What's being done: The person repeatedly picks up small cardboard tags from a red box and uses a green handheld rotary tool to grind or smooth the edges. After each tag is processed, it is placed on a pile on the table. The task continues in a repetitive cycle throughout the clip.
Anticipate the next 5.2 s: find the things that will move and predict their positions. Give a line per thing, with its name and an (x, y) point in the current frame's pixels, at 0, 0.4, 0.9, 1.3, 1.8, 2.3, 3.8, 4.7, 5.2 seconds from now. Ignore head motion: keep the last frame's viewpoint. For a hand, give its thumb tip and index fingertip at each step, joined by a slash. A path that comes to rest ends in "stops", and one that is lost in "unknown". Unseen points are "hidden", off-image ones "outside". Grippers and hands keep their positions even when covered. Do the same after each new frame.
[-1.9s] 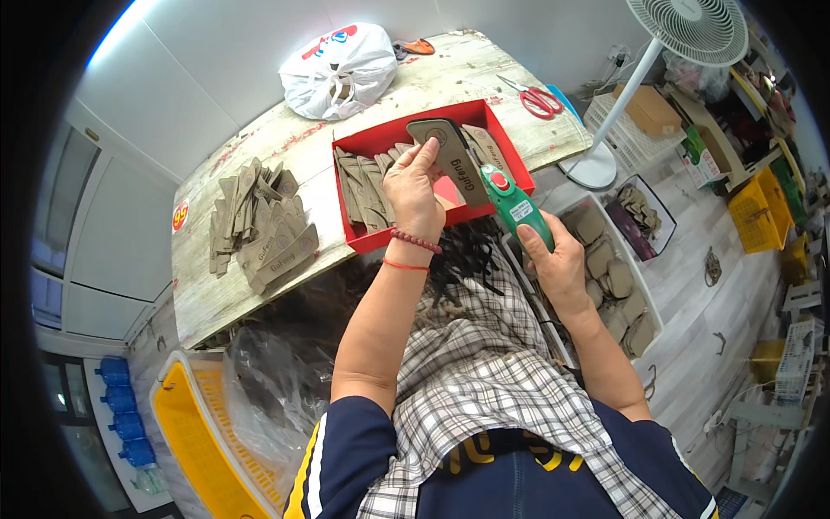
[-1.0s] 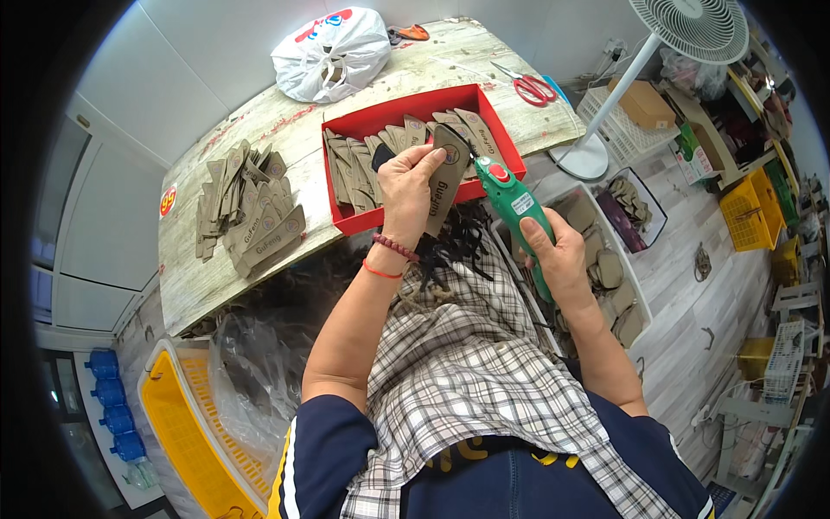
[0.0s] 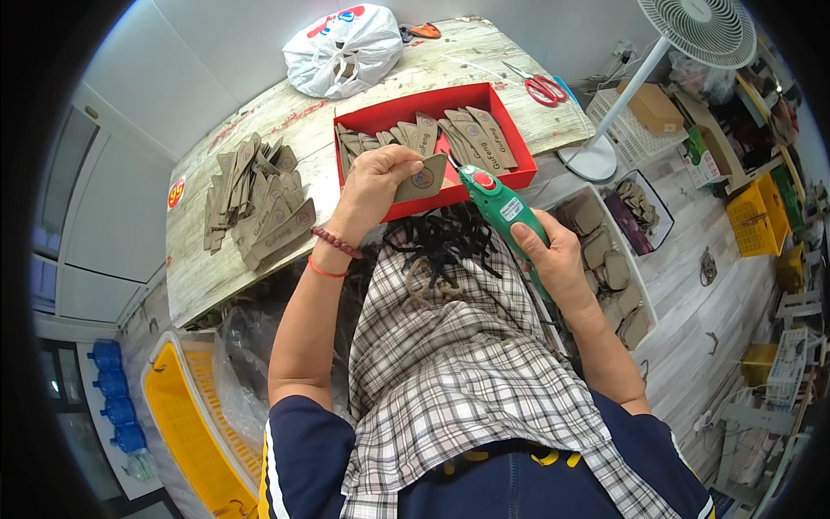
green handheld electric trimmer: (503, 208) (508, 213) (507, 214) (499, 218) (523, 224) (524, 227) (525, 207) (528, 201) (534, 219)
brown printed tag: (414, 182) (413, 185) (410, 186) (406, 189) (274, 195) (275, 201) (275, 201) (275, 201) hidden
brown printed tag with black backing: hidden hidden hidden hidden (415, 168) (417, 175) (465, 191) (395, 176) (271, 212)
left hand: (417, 165)/(420, 166) (420, 168)/(421, 170) (420, 170)/(419, 170) (417, 173)/(415, 173) (313, 169)/(302, 158) (408, 152)/(374, 145) (454, 159)/(453, 155) (385, 157)/(391, 156) (410, 126)/(392, 125)
right hand: (515, 226)/(512, 219) (517, 231)/(515, 224) (516, 233)/(515, 224) (509, 238)/(511, 224) (531, 238)/(528, 234) (533, 242)/(528, 241) (531, 224)/(526, 218) (536, 219)/(530, 214) (542, 235)/(535, 231)

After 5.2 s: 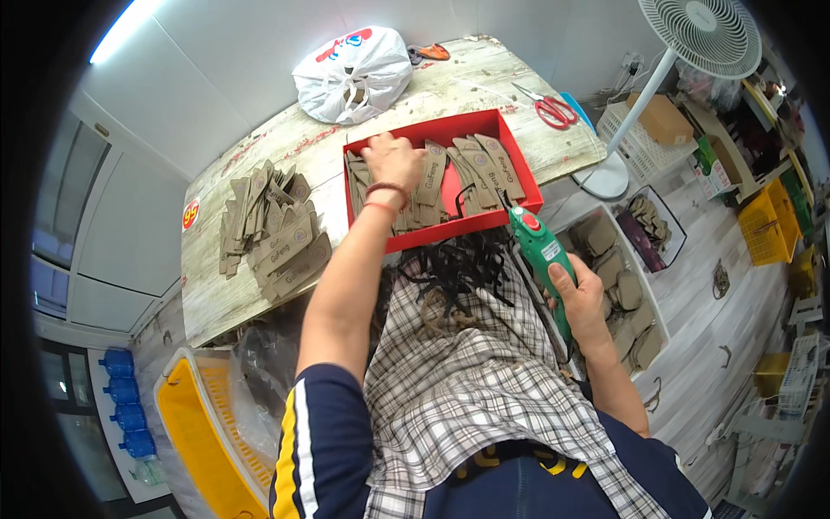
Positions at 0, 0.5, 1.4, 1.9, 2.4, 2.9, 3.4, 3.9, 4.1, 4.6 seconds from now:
green handheld electric trimmer: (543, 249) (527, 234) (535, 233) (533, 242) (546, 230) (541, 245) (533, 245) (524, 241) (530, 242) (535, 239)
brown printed tag: (431, 174) (423, 155) (488, 223) (466, 213) (413, 214) (279, 250) stops
brown printed tag: hidden hidden (430, 187) (430, 187) (430, 187) (430, 187) (437, 165) (480, 219) (492, 229) (486, 246)
left hand: (419, 153)/(402, 152) (408, 130)/(407, 128) (467, 190)/(468, 188) (460, 188)/(464, 182) (406, 191)/(411, 190) (412, 172)/(391, 170) (428, 151)/(423, 143) (446, 169)/(448, 168) (459, 176)/(462, 175) (466, 189)/(473, 188)
right hand: (551, 265)/(545, 260) (533, 252)/(532, 244) (542, 254)/(538, 245) (540, 262)/(536, 253) (554, 251)/(546, 244) (549, 260)/(543, 258) (539, 261)/(535, 257) (530, 260)/(529, 250) (537, 260)/(534, 251) (542, 257)/(537, 252)

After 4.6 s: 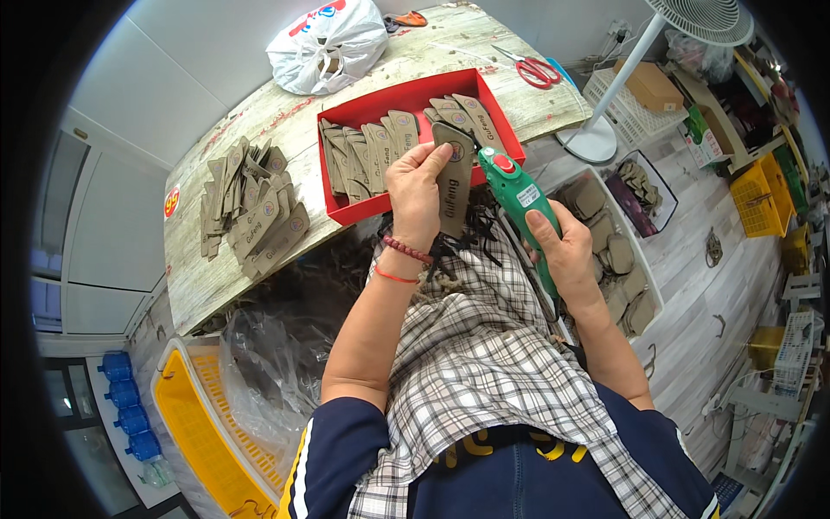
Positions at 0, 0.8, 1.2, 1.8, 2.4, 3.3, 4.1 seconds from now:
brown printed tag: (453, 180) (438, 180) (256, 193) hidden hidden hidden hidden
brown printed tag: (403, 131) (403, 131) (403, 131) (398, 91) (453, 154) (443, 167) (413, 180)
left hand: (445, 146)/(452, 145) (424, 156)/(429, 158) (290, 158)/(277, 146) (410, 101)/(408, 99) (435, 128)/(438, 129) (443, 149)/(447, 147) (410, 155)/(412, 159)

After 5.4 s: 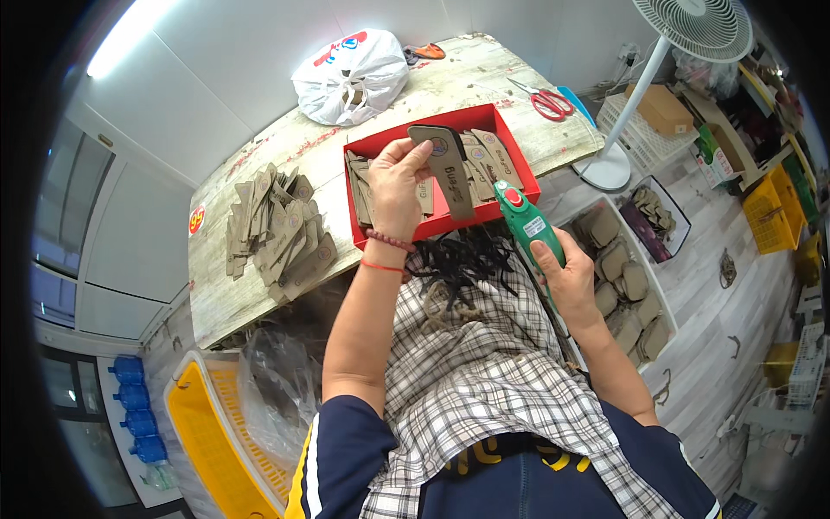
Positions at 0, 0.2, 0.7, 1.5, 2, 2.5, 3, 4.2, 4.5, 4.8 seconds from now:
green handheld electric trimmer: (528, 224) (529, 233) (536, 235) (529, 236) (536, 236) (533, 245) (528, 241) (529, 227) (528, 232) (526, 234)
brown printed tag: (449, 171) (474, 189) (488, 218) (461, 215) (373, 199) hidden hidden hidden hidden hidden
brown printed tag: hidden hidden (416, 181) (416, 181) (416, 181) (416, 181) (429, 153) (477, 222) (456, 217) (456, 215)
left hand: (428, 144)/(428, 141) (446, 160)/(446, 159) (469, 188)/(468, 189) (465, 194)/(468, 189) (376, 184)/(381, 181) (398, 159)/(382, 155) (424, 160)/(418, 151) (469, 187)/(466, 190) (457, 187)/(458, 182) (456, 190)/(458, 184)
right hand: (535, 244)/(537, 233) (535, 250)/(536, 239) (542, 252)/(541, 243) (536, 254)/(534, 246) (543, 253)/(539, 245) (544, 259)/(539, 255) (536, 255)/(533, 250) (535, 243)/(532, 239) (535, 250)/(533, 245) (534, 252)/(530, 247)

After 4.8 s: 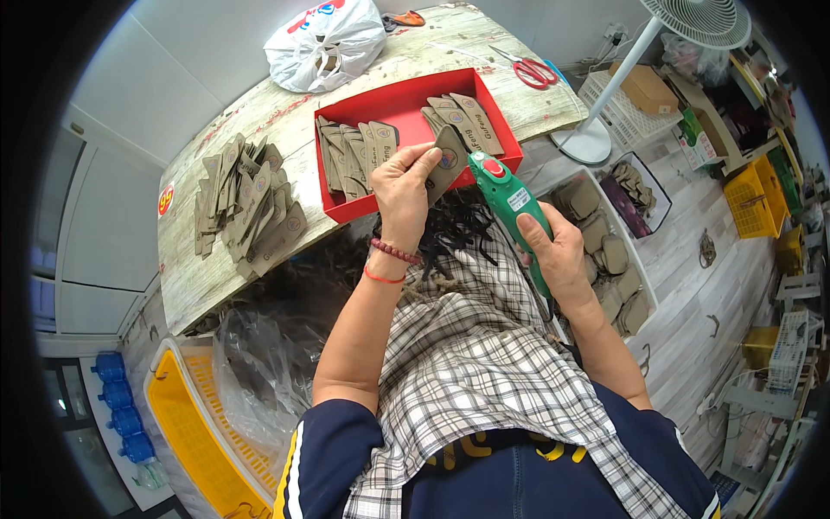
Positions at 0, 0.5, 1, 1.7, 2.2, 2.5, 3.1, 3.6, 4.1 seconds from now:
brown printed tag: (441, 169) (432, 173) (236, 184) hidden hidden hidden hidden hidden hidden
brown printed tag: (384, 140) (384, 140) (384, 140) (396, 119) (450, 163) (462, 177) (431, 177) (440, 183) (416, 182)
left hand: (436, 152)/(438, 146) (435, 158)/(438, 156) (274, 154)/(261, 145) (392, 111)/(391, 104) (422, 135)/(423, 135) (438, 148)/(440, 148) (433, 149)/(437, 145) (444, 162)/(447, 162) (417, 159)/(418, 163)

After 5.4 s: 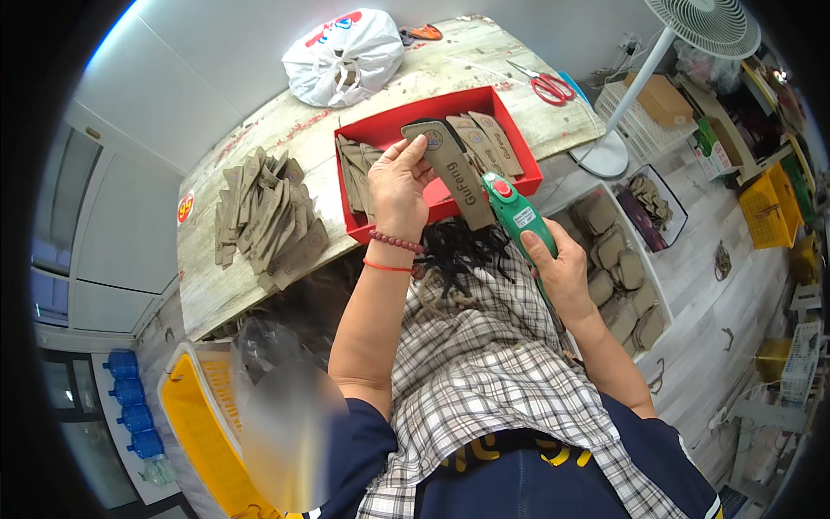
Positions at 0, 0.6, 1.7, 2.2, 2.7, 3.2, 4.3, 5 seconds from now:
green handheld electric trimmer: (519, 217) (529, 219) (528, 220) (534, 226) (522, 231) (516, 219) (525, 221) (524, 220)
brown printed tag: (453, 173) (483, 207) (454, 211) (255, 184) hidden hidden hidden hidden
brown printed tag: hidden (387, 179) (387, 179) (387, 179) (394, 188) (443, 166) (450, 200) (444, 206)
left hand: (420, 136)/(422, 133) (459, 171)/(461, 170) (462, 184)/(463, 180) (279, 173)/(274, 162) (393, 171)/(385, 156) (414, 142)/(421, 137) (451, 164)/(457, 164) (455, 184)/(452, 179)
right hand: (525, 234)/(528, 224) (534, 237)/(533, 230) (535, 239)/(532, 231) (541, 241)/(537, 235) (531, 246)/(528, 239) (522, 237)/(525, 225) (534, 241)/(531, 231) (533, 240)/(529, 230)

